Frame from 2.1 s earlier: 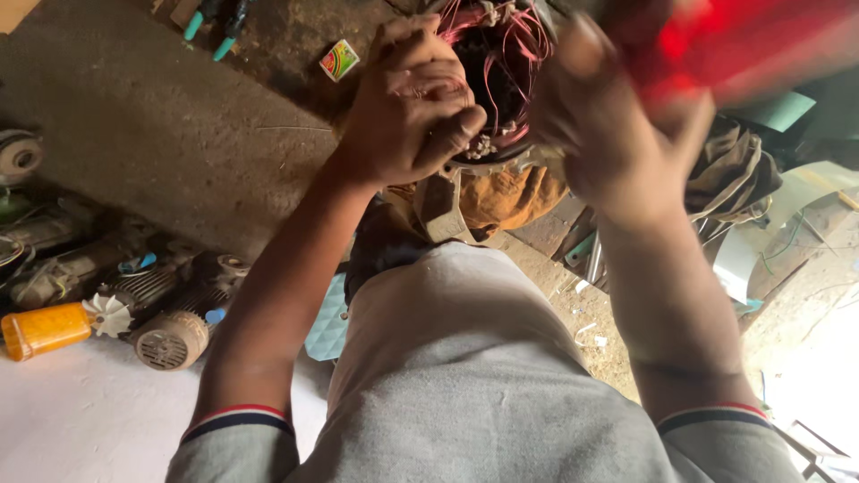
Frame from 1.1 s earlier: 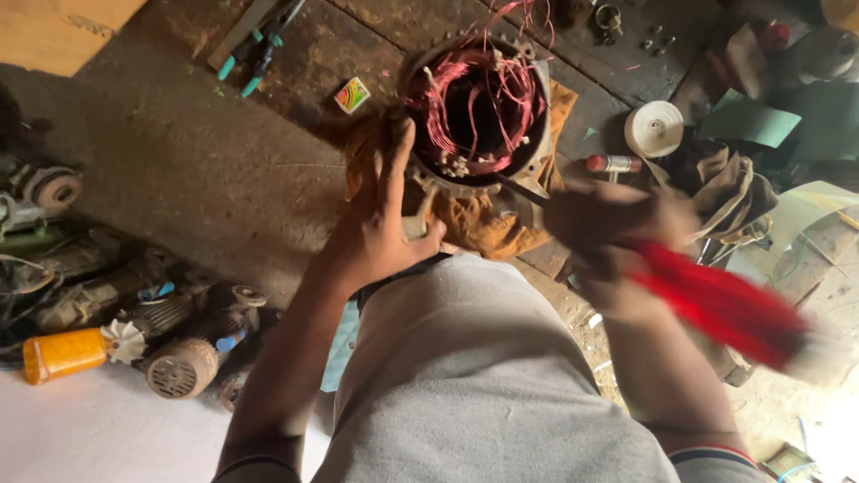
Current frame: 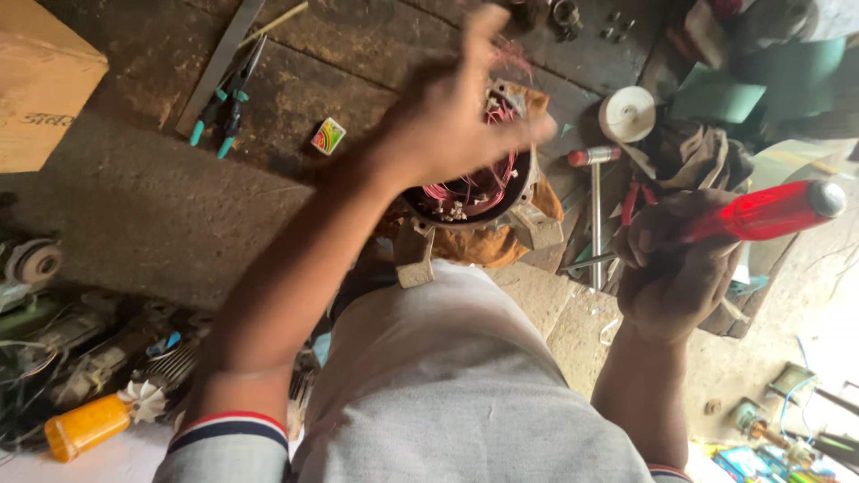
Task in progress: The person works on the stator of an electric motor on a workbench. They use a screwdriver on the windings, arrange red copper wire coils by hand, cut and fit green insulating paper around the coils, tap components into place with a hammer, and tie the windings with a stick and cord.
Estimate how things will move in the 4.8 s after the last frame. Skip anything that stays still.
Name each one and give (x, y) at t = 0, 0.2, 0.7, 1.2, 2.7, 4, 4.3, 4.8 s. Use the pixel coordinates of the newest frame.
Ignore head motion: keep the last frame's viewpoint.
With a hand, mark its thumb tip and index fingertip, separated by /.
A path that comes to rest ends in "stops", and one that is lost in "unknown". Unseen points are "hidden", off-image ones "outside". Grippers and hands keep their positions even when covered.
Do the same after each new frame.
motor stator with red copper windings: (470, 158) (455, 140) (460, 156) (456, 157) (460, 161) (434, 164) (445, 151) (462, 169)
red-handled screwdriver: (711, 228) (728, 236) (548, 125) (701, 145) (656, 106) (548, 124) (471, 276) (492, 42)
left hand: (542, 120)/(515, 19) (563, 224)/(580, 139) (362, 154)/(370, 116) (391, 158)/(391, 139) (439, 159)/(426, 133) (422, 170)/(395, 124) (424, 162)/(395, 108) (429, 167)/(428, 123)
right hand: (734, 248)/(689, 217) (749, 259)/(705, 226) (526, 158)/(537, 137) (639, 132)/(650, 133) (708, 145)/(606, 135) (513, 89)/(498, 140) (482, 287)/(472, 277) outside

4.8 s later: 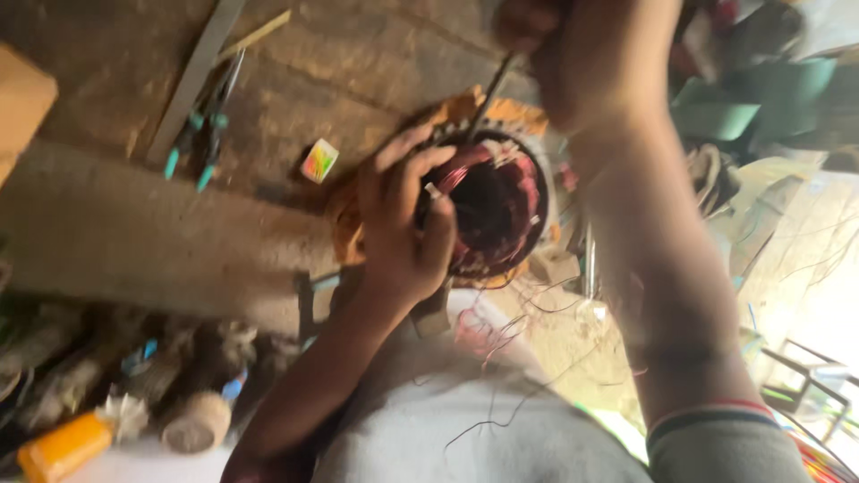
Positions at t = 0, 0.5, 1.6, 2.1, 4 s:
red-handled screwdriver: (507, 64) (691, 47) (695, 255) (670, 324) hidden
left hand: (445, 201)/(442, 155) (462, 179)/(469, 138) (441, 193)/(449, 155) (435, 192)/(443, 156) (436, 175)/(457, 147)
right hand: outside/(594, 12) (782, 41)/(672, 96) (758, 335)/(686, 270) (725, 432)/(697, 341) (853, 358)/outside

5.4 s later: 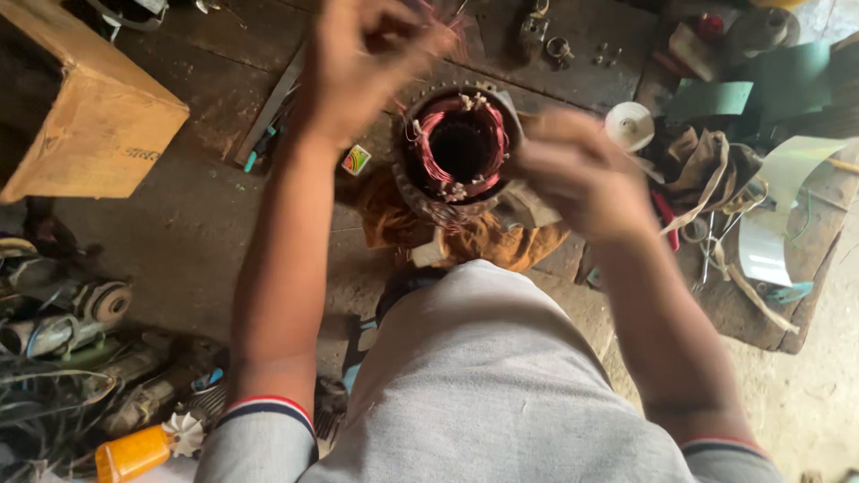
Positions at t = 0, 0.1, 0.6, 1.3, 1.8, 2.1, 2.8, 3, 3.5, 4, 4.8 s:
red-handled screwdriver: (537, 154) (551, 166) stops
left hand: (420, 41)/outside (361, 32)/outside (519, 163)/(542, 114) (511, 130)/(518, 116) (329, 34)/(402, 54) (435, 114)/(447, 107) (236, 128)/(252, 138) (347, 221)/(319, 176) (487, 250)/(463, 240) (399, 258)/(391, 219) (419, 180)/(409, 170)
right hand: (524, 151)/(519, 145) (678, 174)/(659, 209) (513, 250)/(506, 212) (483, 321)/(488, 283) (630, 285)/(647, 255) (551, 148)/(561, 126) (581, 25)/(574, 20) (606, 119)/(595, 98) (586, 33)/(569, 55) (557, 91)/(544, 72) (517, 183)/(525, 164)

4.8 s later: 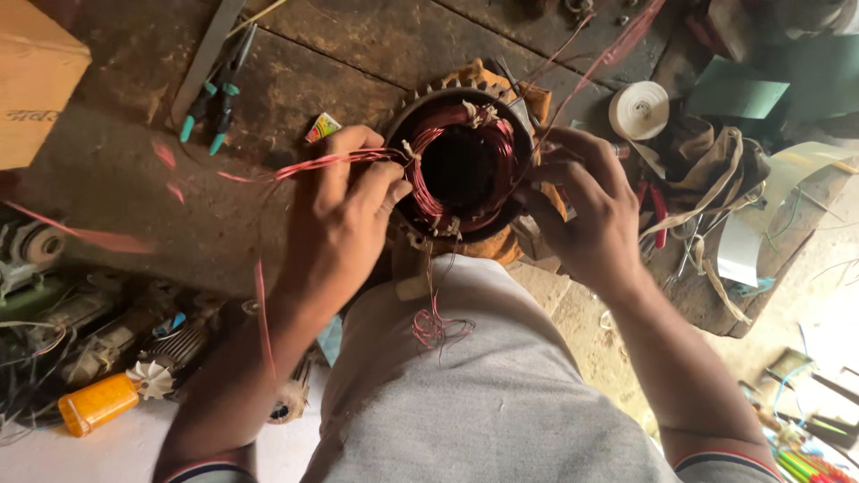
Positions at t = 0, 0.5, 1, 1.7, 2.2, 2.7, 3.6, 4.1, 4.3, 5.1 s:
motor stator with red copper windings: (460, 168) (463, 162) (456, 147) (473, 143) (478, 169) (471, 177) (487, 190) (471, 196) (471, 197) (469, 166)
left hand: (404, 185)/(393, 176) (438, 180)/(410, 183) (423, 173)/(421, 172) (412, 187)/(444, 171) (452, 135)/(486, 101) (469, 132)/(499, 114) (505, 159)/(537, 143) (504, 165)/(497, 160) (514, 158)/(510, 150) (442, 192)/(457, 171)
right hand: (519, 190)/(532, 170) (509, 171)/(492, 173) (516, 191)/(514, 188) (548, 160)/(553, 154) (511, 135)/(510, 112) (504, 173)/(514, 137) (560, 181)/(552, 164) (510, 197)/(520, 178) (487, 208)/(514, 183) (505, 220)/(520, 186)

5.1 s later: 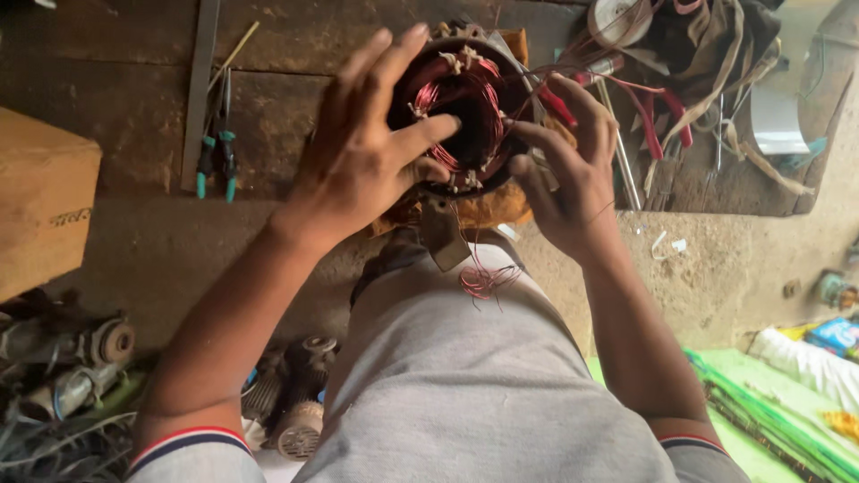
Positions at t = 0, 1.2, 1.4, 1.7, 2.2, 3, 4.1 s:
motor stator with red copper windings: (456, 118) (449, 118) (439, 114) (431, 106) (437, 101) (445, 111) (445, 111)
green insulating paper strip: outside outside outside outside (720, 21) (587, 45) (513, 139)
left hand: (440, 153)/(447, 126) (473, 210)/(443, 159) (494, 238)/(506, 208) (505, 221)/(522, 204) (440, 21)/outside (473, 213)/(481, 198) (397, 166)/(411, 157)

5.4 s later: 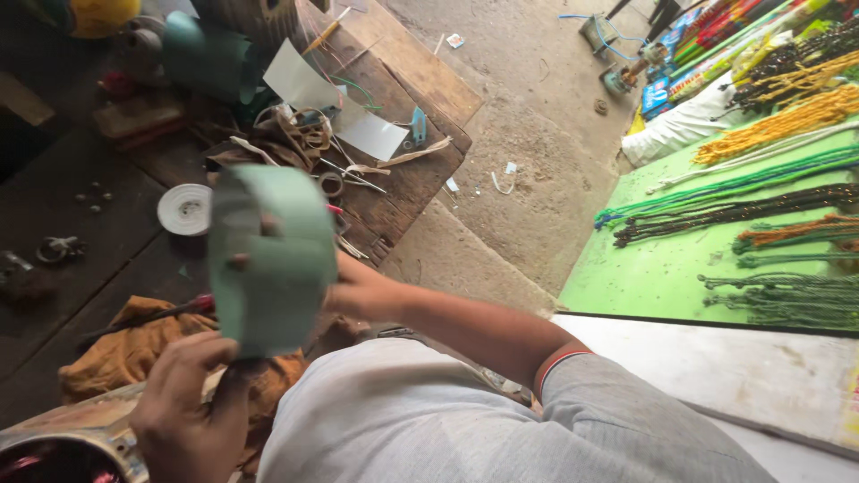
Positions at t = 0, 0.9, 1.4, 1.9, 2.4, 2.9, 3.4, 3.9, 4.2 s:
green insulating paper strip: (268, 255) (252, 245) (255, 275) (257, 262) (240, 276) (202, 335) (176, 328) (188, 333) (158, 308)
brown cloth with pale straps: (282, 141) (282, 141) (282, 141) (282, 141) (282, 141) (282, 141) (282, 141) (251, 168) (260, 165)
left hand: (258, 359)/(233, 348) (224, 350)/(181, 353) (191, 345)/(186, 357) (197, 325)/(211, 342) (191, 342)/(228, 362) (189, 333)/(213, 308) (161, 324)/(201, 308) (178, 318)/(211, 303) (147, 295)/(180, 282)
right hand: (292, 297)/(264, 265) (246, 280)/(243, 241) (275, 264)/(286, 238) (285, 245)/(293, 232) (283, 241)/(289, 230) (276, 321)/(263, 303) (312, 150)/(298, 133) (302, 158)/(312, 144) (345, 202)/(356, 203)

